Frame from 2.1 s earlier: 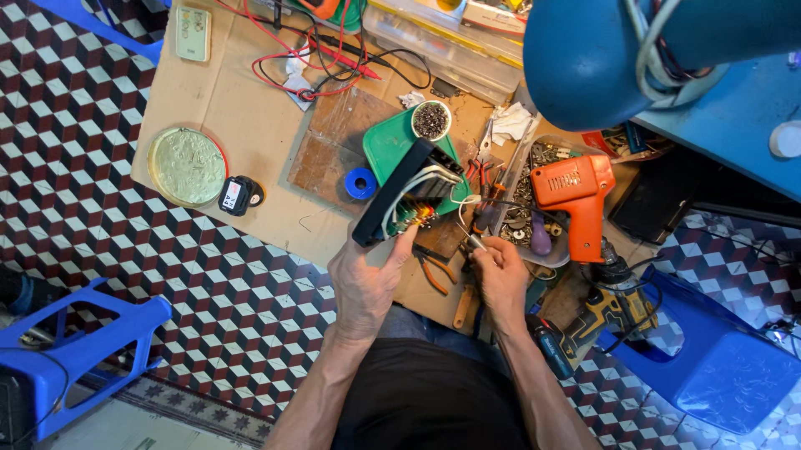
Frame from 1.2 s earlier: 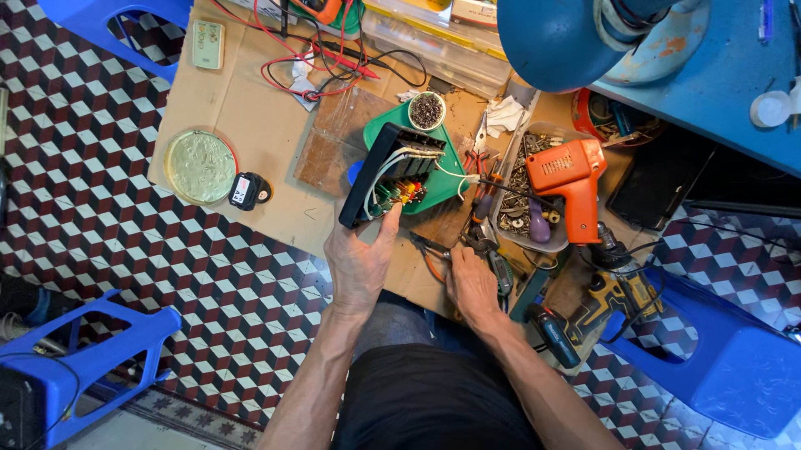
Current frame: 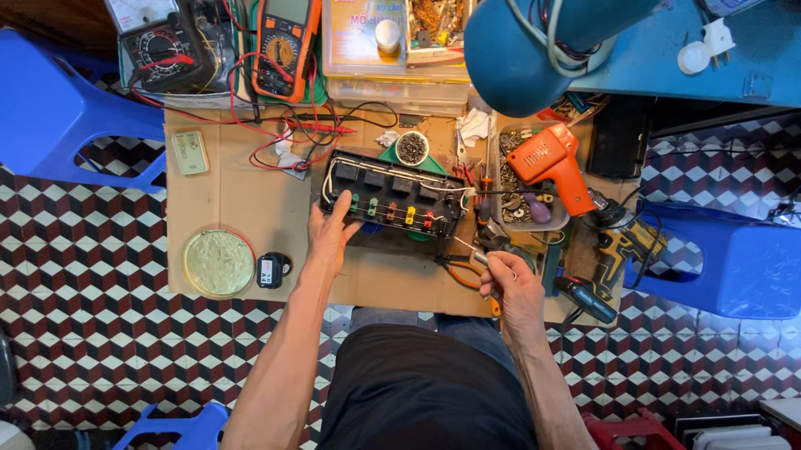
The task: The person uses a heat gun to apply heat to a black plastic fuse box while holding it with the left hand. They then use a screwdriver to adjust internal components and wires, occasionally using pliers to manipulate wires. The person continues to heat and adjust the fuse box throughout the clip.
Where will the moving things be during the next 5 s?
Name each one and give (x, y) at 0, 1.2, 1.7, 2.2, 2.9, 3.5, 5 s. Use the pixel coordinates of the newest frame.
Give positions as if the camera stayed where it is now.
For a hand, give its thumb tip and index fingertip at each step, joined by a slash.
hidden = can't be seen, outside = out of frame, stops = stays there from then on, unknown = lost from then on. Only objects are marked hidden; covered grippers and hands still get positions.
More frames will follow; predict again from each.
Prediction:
black plastic fuse box: (393, 196) (378, 190) stops
orange heat gun: (547, 159) (538, 153) (587, 202) (520, 266) (495, 261) stops
small silver screwdriver: (474, 252) (394, 226) (383, 219) stops
left hand: (344, 195)/(338, 186) (371, 223)/(373, 217) (371, 208)/(377, 203) (386, 216)/(385, 211) (389, 222)/(390, 217) stops
right hand: (495, 259)/(487, 255) (545, 182)/(569, 150) (576, 227)/(612, 206) (481, 270)/(486, 264) (461, 272)/(461, 270) stops

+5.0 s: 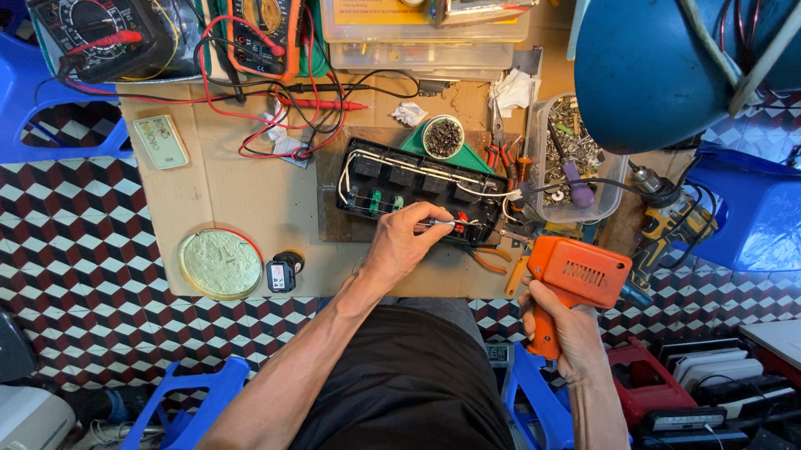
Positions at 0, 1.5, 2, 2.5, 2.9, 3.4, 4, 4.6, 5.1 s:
orange heat gun: (576, 274) (603, 332) (568, 336) (585, 310) (484, 230) (429, 221) (486, 246) (513, 262) (540, 279)
small silver screwdriver: (441, 222) (408, 199) (429, 279) hidden hidden hidden hidden hidden hidden
red-handled needle-nose pliers: (498, 141) (498, 141) (498, 141) (498, 141) (498, 141) (536, 131) (602, 112) (633, 204) (619, 196)
left hand: (448, 227)/(448, 217) (400, 202)/(400, 193) (426, 284)/(427, 270) (488, 296)/(474, 261) (475, 258)/(466, 221) (436, 248)/(415, 212) (514, 285)/(464, 229) (537, 302)/(487, 240) (560, 314)/(523, 246)
right hand: (534, 286)/(527, 279) (571, 325)/(590, 312) (552, 336)/(610, 331) (577, 313)/(632, 304) (506, 284)/(529, 233) (508, 121)/(522, 119) (628, 108)/(627, 94) (617, 221)/(610, 246) (612, 223)/(625, 242)

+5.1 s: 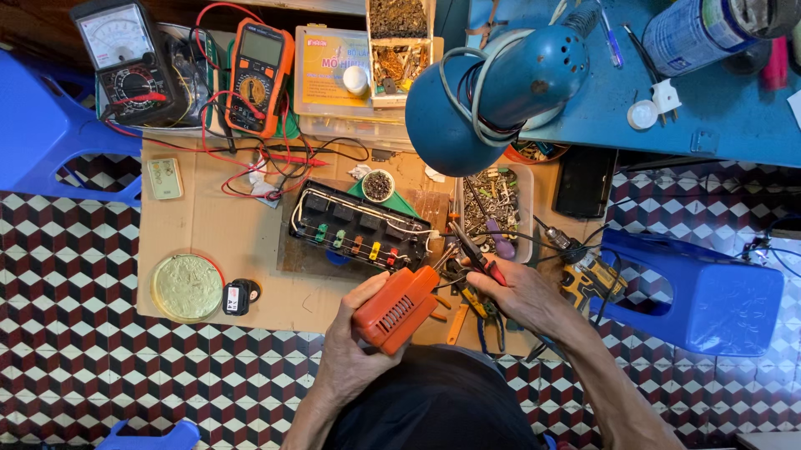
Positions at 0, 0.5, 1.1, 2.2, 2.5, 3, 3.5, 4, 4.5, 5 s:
orange heat gun: (396, 310) (395, 311) (371, 289) (363, 275) (364, 273) (367, 268) (400, 257) (380, 264) (382, 278) (390, 288)
red-handled needle-nose pliers: (477, 256) (478, 254) (479, 243) (453, 242) (453, 241) (461, 234) (493, 224) (474, 234) (463, 236) (470, 236)
left hand: (413, 344)/(382, 281) (413, 344)/(382, 282) (367, 308)/(362, 281) (343, 287)/(357, 272) (344, 287)/(357, 271) (366, 294)/(374, 270) (421, 298)/(434, 270) (412, 278)/(423, 289) (410, 301)/(420, 287) (421, 311)/(410, 285)
right hand: (473, 278)/(491, 297) (473, 276)/(487, 294) (469, 259)/(460, 261) (445, 254)/(456, 271) (447, 253)/(453, 267) (453, 249)/(458, 259) (481, 238)/(485, 242) (460, 245)/(465, 256) (449, 249)/(443, 236) (449, 248)/(442, 254)

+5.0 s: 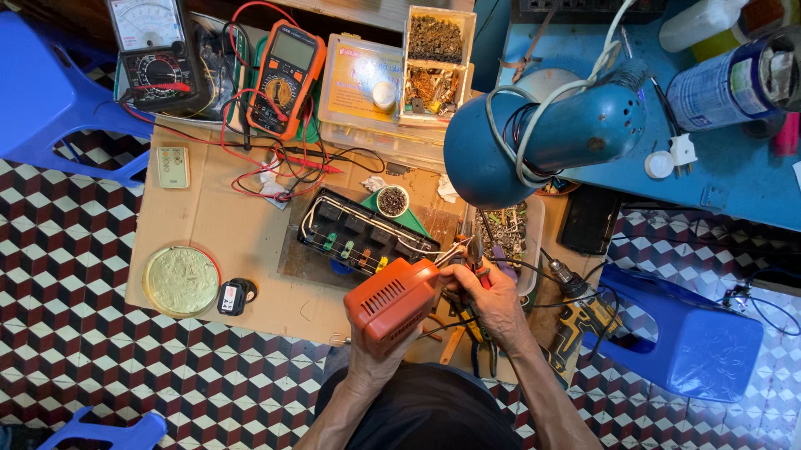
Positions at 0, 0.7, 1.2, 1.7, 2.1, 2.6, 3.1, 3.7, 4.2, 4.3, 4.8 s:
orange heat gun: (392, 302) (384, 289) (383, 284) (385, 282) (384, 275) (385, 274) (386, 273) (388, 273) stops
left hand: (420, 328)/(413, 302) (426, 319)/(419, 313) (420, 310)/(422, 307) (421, 306)/(421, 305) (420, 298)/(422, 311) (419, 297)/(422, 313) (423, 298)/(422, 310) (423, 299)/(423, 312) stops
right hand: (457, 270)/(448, 274) (458, 266)/(451, 266) (460, 266)/(457, 249) (458, 266)/(455, 255) (457, 264)/(459, 281) (458, 264)/(458, 281) (459, 264)/(460, 281) (460, 265)/(463, 283) stops

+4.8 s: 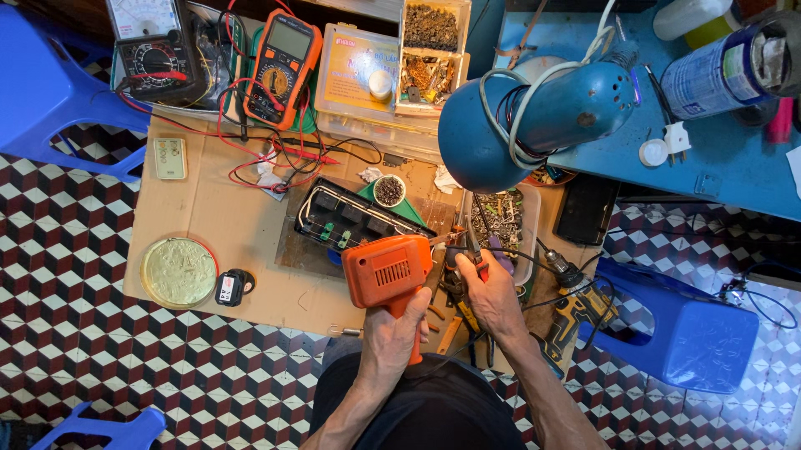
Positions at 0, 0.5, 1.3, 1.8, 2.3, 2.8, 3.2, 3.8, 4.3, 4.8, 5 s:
orange heat gun: (389, 271) (390, 271) (390, 273) (389, 276) (382, 279) (519, 278) (469, 224) (450, 221) stops
thin piece of solder wire: (303, 300) (303, 300) (303, 300) (303, 300) (303, 300) (303, 300) (303, 300) hidden hidden (300, 282) (299, 278)
left hand: (423, 297)/(424, 308) (426, 297)/(426, 310) (427, 299)/(427, 305) (427, 303)/(424, 307) (420, 303)/(419, 307) (499, 349)/(461, 284) (344, 333)/(337, 322) (316, 300)/(297, 285) (322, 299)/(302, 278) (295, 295)/(296, 285) (292, 294)/(294, 282)
right hand: (461, 257)/(463, 273) (462, 256)/(464, 271) (463, 258)/(467, 272) (476, 258)/(467, 267) (477, 285)/(481, 272) (477, 289)/(481, 266) (437, 245)/(439, 248) (416, 241)/(423, 242) stops

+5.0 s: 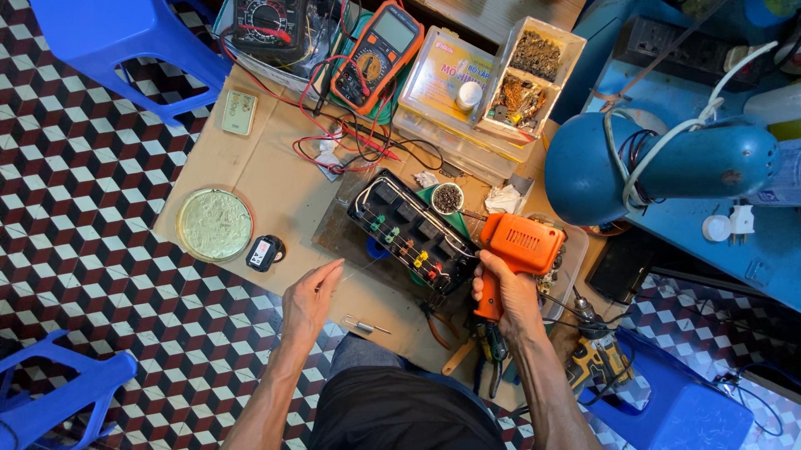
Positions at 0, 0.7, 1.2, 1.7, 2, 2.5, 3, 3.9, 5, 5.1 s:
orange heat gun: (519, 246) (520, 245) (522, 245) (560, 331) (520, 360) (477, 389) (473, 394) (470, 369) (465, 362) (465, 363)
small silver screwdriver: (365, 326) (365, 326) (365, 326) (365, 326) (365, 326) (365, 326) (345, 332) (403, 264) stops
thin piece of solder wire: (349, 259) (360, 270) (361, 268) (391, 266) (427, 266) hidden hidden hidden hidden hidden
left hand: (338, 273)/(340, 262) (341, 272)/(333, 267) (343, 273)/(336, 273) (376, 277)/(372, 271) (409, 264)/(417, 256) (316, 228)/(317, 222) (335, 330)/(347, 322) (391, 265)/(395, 256) stops
right hand: (484, 254)/(482, 256) (485, 253)/(482, 256) (487, 254)/(484, 256) (509, 332)/(511, 318) (479, 360)/(480, 354) (440, 375)/(442, 371) (433, 378)/(432, 375) (433, 362)/(429, 361) (429, 357)/(429, 352) (429, 357)/(429, 352)

